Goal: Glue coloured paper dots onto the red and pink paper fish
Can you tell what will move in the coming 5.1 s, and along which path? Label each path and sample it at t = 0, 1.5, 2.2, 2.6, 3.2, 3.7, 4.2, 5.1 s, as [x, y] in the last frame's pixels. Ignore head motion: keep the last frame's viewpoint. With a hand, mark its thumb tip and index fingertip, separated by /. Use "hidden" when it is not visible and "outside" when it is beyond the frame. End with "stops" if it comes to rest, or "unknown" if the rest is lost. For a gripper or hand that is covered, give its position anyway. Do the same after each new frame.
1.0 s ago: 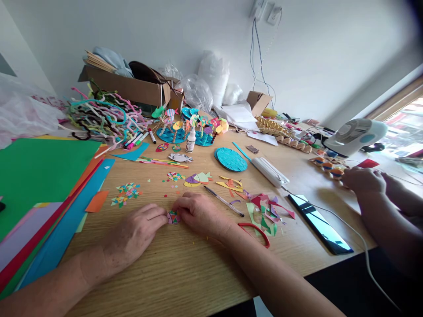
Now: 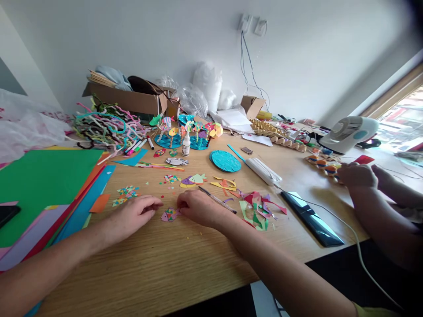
pink paper fish with coloured dots: [168, 215] [174, 198] [178, 196] [166, 188] [156, 151] [159, 147] [156, 150] [152, 154]
left hand: [154, 209]/[164, 207] [170, 195]/[163, 196] [174, 195]/[169, 196] [174, 189]/[166, 189] [153, 149]/[152, 149] [158, 144]/[158, 146] unknown
right hand: [181, 210]/[178, 210] [186, 202]/[183, 204] [191, 200]/[186, 201] [192, 198]/[186, 200] [185, 208]/[180, 209] [183, 218]/[176, 216] [183, 221]/[178, 218] [179, 221]/[176, 220]

